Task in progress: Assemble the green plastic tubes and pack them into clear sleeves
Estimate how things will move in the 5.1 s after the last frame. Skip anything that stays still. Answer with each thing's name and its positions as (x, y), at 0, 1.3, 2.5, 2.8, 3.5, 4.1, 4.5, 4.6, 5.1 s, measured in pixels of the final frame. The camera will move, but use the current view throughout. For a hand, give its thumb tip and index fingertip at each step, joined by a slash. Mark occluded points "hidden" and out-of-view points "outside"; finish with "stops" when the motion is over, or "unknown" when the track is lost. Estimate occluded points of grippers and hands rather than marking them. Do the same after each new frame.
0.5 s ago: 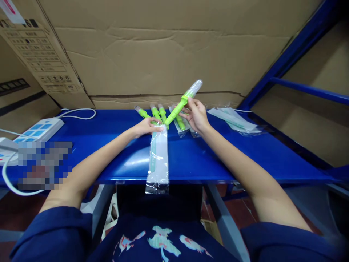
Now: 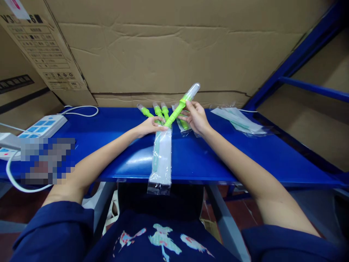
green plastic tube with clear cap: (182, 106) (165, 121) (162, 103) (164, 105) (162, 116) (163, 117) (169, 119) stops
clear sleeve with white card: (161, 159) (158, 153) (159, 123) (162, 122) (161, 119) (162, 117) (168, 120) (169, 120) (169, 123)
left hand: (170, 130)/(166, 123) (170, 125)/(164, 115) (173, 97)/(170, 94) (174, 96)/(171, 95) (172, 96)/(169, 90) (175, 96)/(169, 87) (173, 96)/(171, 92) (172, 97)/(171, 92) (174, 101)/(169, 97)
right hand: (185, 99)/(188, 104) (169, 105)/(169, 110) (168, 84)/(166, 82) (169, 84)/(167, 84) (164, 86)/(168, 93) (167, 94)/(171, 91) (168, 96)/(172, 93) (168, 97)/(173, 94) (168, 90)/(170, 91)

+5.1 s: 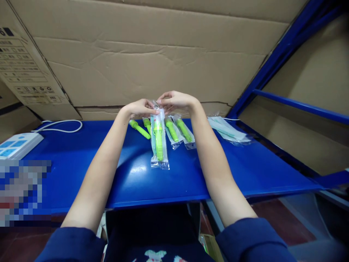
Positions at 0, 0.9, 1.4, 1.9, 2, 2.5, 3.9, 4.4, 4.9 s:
left hand: (161, 115)/(157, 110) (159, 116)/(156, 110) (160, 113)/(158, 110) (155, 112)/(156, 114) (155, 112)/(157, 113) (157, 109)/(157, 106) (157, 116)/(153, 112) (158, 116)/(155, 109) (160, 113)/(156, 115)
right hand: (155, 104)/(158, 105) (156, 115)/(157, 113) (158, 114)/(159, 112) (158, 113)/(156, 111) (158, 114)/(156, 111) (161, 108)/(157, 105) (159, 107)/(158, 109) (157, 115)/(164, 117) (157, 112)/(164, 114)

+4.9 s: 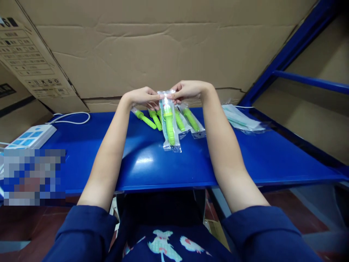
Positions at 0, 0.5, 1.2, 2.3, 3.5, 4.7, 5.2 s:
left hand: (166, 101)/(162, 104) (164, 99)/(163, 104) (165, 102)/(161, 109) (164, 101)/(163, 106) (163, 102)/(162, 109) (161, 107)/(163, 110) (160, 107)/(161, 110)
right hand: (163, 100)/(170, 103) (162, 99)/(169, 104) (161, 101)/(171, 109) (161, 101)/(170, 107) (162, 101)/(170, 106) (172, 106)/(171, 107) (167, 108)/(169, 109)

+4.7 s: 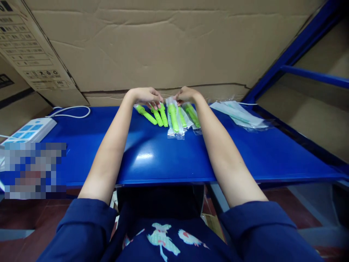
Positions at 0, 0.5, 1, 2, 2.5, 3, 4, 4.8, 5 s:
clear sleeve with white card: (238, 114) (238, 114) (238, 114) (230, 113) (228, 112) (183, 99) (145, 123) (146, 120) (146, 119)
left hand: (163, 102)/(165, 105) (161, 102)/(163, 105) (161, 103)/(163, 105) (171, 97)/(174, 98) (168, 98)/(171, 100) (172, 84)/(170, 93) (146, 110)/(146, 111) (149, 110)/(148, 113) (150, 108)/(148, 111)

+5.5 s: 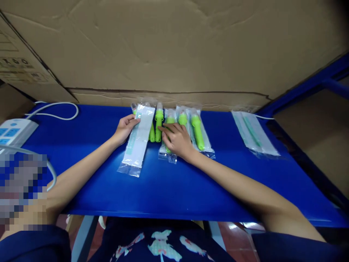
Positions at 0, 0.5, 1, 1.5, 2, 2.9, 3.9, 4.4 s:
green plastic tube with clear cap: (159, 122) (159, 122) (159, 122) (159, 122) (159, 122) (161, 124) (183, 119) (173, 123)
clear sleeve with white card: (137, 139) (137, 142) (136, 145) (136, 146) (140, 138) (135, 138) (130, 142) (127, 146)
left hand: (142, 120)/(139, 122) (143, 122)/(140, 123) (145, 125)/(142, 125) (144, 124)/(141, 126) (144, 123)/(142, 124) (144, 122)/(141, 121) (146, 129)/(146, 129) (144, 130)/(147, 130)
right hand: (163, 133)/(157, 129) (165, 135)/(160, 133) (164, 138)/(161, 139) (165, 140)/(161, 142) (166, 132)/(163, 132) (159, 113)/(153, 113) (186, 123)/(187, 113) (185, 126)/(182, 116)

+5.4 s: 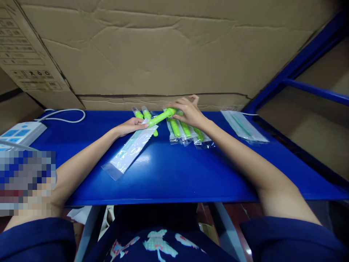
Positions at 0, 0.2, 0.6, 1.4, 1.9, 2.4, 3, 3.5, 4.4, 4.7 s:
green plastic tube with clear cap: (165, 115) (154, 120) (153, 118) (155, 120) (160, 112) (152, 126) (154, 125) (162, 120) (170, 113) (170, 112)
clear sleeve with white card: (131, 148) (129, 148) (130, 146) (144, 143) (152, 125) (150, 128) (154, 127) (163, 123) (170, 114) (170, 114)
left hand: (151, 127)/(151, 129) (151, 126)/(151, 129) (151, 126)/(153, 126) (162, 117)/(158, 123) (170, 103)/(165, 110) (162, 104)/(160, 109) (160, 98)/(156, 105) (160, 92)/(155, 104) unknown
right hand: (172, 114)/(166, 108) (161, 118)/(155, 112) (163, 109)/(165, 99) (163, 102)/(164, 97) (176, 93)/(173, 91) (167, 100)/(159, 101) (164, 102)/(165, 94) (155, 113)/(162, 102) (162, 103)/(168, 93) (162, 104)/(169, 93)

